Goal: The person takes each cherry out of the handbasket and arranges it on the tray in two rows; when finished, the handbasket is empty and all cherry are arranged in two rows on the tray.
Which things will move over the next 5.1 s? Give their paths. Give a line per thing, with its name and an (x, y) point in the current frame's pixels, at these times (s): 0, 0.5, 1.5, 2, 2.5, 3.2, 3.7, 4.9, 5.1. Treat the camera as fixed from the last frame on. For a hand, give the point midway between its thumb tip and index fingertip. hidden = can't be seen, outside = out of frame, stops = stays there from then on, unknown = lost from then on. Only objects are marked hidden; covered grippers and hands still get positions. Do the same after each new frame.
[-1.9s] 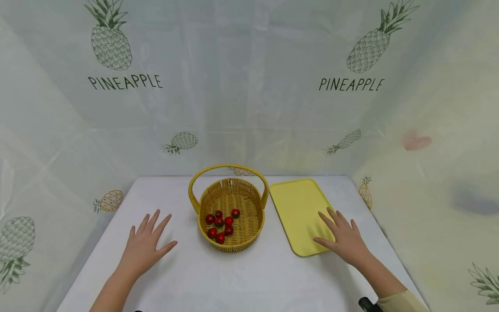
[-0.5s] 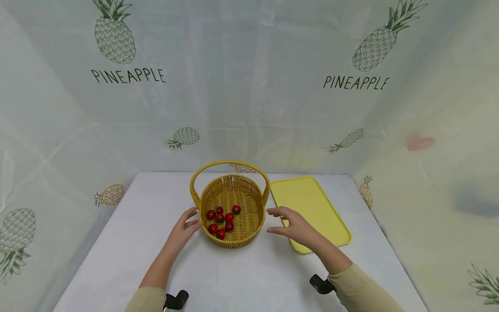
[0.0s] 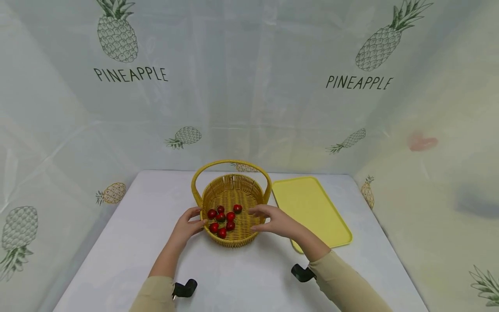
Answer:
red cherry: (238, 209) (238, 209) (238, 209) (236, 208) (236, 208) (235, 212) (245, 217) (277, 212) (281, 210)
right hand: (249, 223) (235, 224) (235, 213) (235, 211) (235, 213) (235, 216) (242, 221) (277, 216) (281, 213)

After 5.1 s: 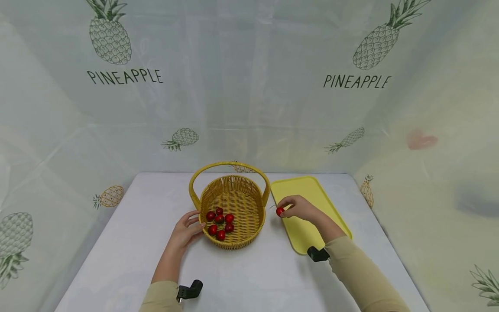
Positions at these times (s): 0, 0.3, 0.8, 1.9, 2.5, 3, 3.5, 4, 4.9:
red cherry: (280, 211) (283, 205) (284, 195) (280, 191) stops
right hand: (280, 215) (284, 207) (285, 197) (280, 194) (279, 194) (281, 193) (284, 197) (284, 204) (262, 219)

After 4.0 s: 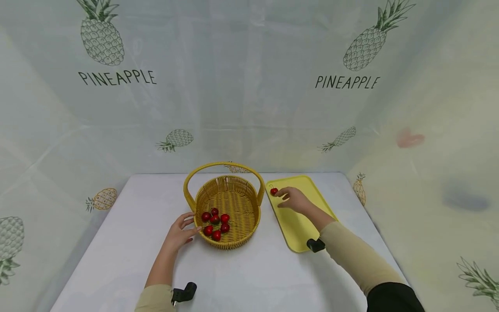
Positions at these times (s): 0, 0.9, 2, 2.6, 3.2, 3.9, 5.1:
red cherry: (225, 218) (225, 218) (225, 218) (225, 218) (223, 219) (229, 215) (259, 210)
right hand: (278, 203) (257, 218) (228, 221) (223, 223) (222, 224) (227, 219) (257, 217)

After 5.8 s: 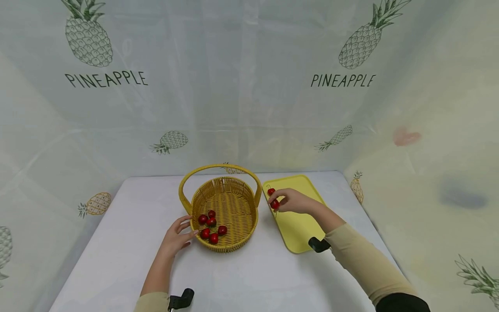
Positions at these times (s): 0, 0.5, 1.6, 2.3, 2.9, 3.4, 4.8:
red cherry: (275, 205) (283, 200) (285, 198) (288, 189) (283, 188) stops
right hand: (275, 210) (283, 204) (285, 200) (289, 191) stops

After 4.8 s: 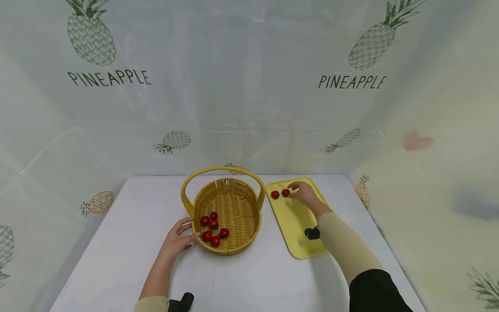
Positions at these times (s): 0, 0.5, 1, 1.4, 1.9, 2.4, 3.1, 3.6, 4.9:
right hand: (291, 193) (288, 201) (276, 215) (267, 225) (252, 233) (235, 232) (223, 237) (222, 238) (226, 235)

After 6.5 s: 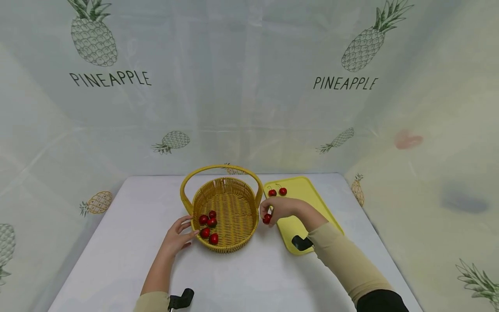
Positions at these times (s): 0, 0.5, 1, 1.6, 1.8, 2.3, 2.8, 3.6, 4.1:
red cherry: (267, 218) (282, 217) (292, 216) (296, 208) (296, 204) (295, 195) (295, 190) (292, 189) (291, 189)
right hand: (269, 226) (284, 223) (295, 220) (298, 210) (298, 205) (297, 196) (296, 192) (294, 190) (293, 190)

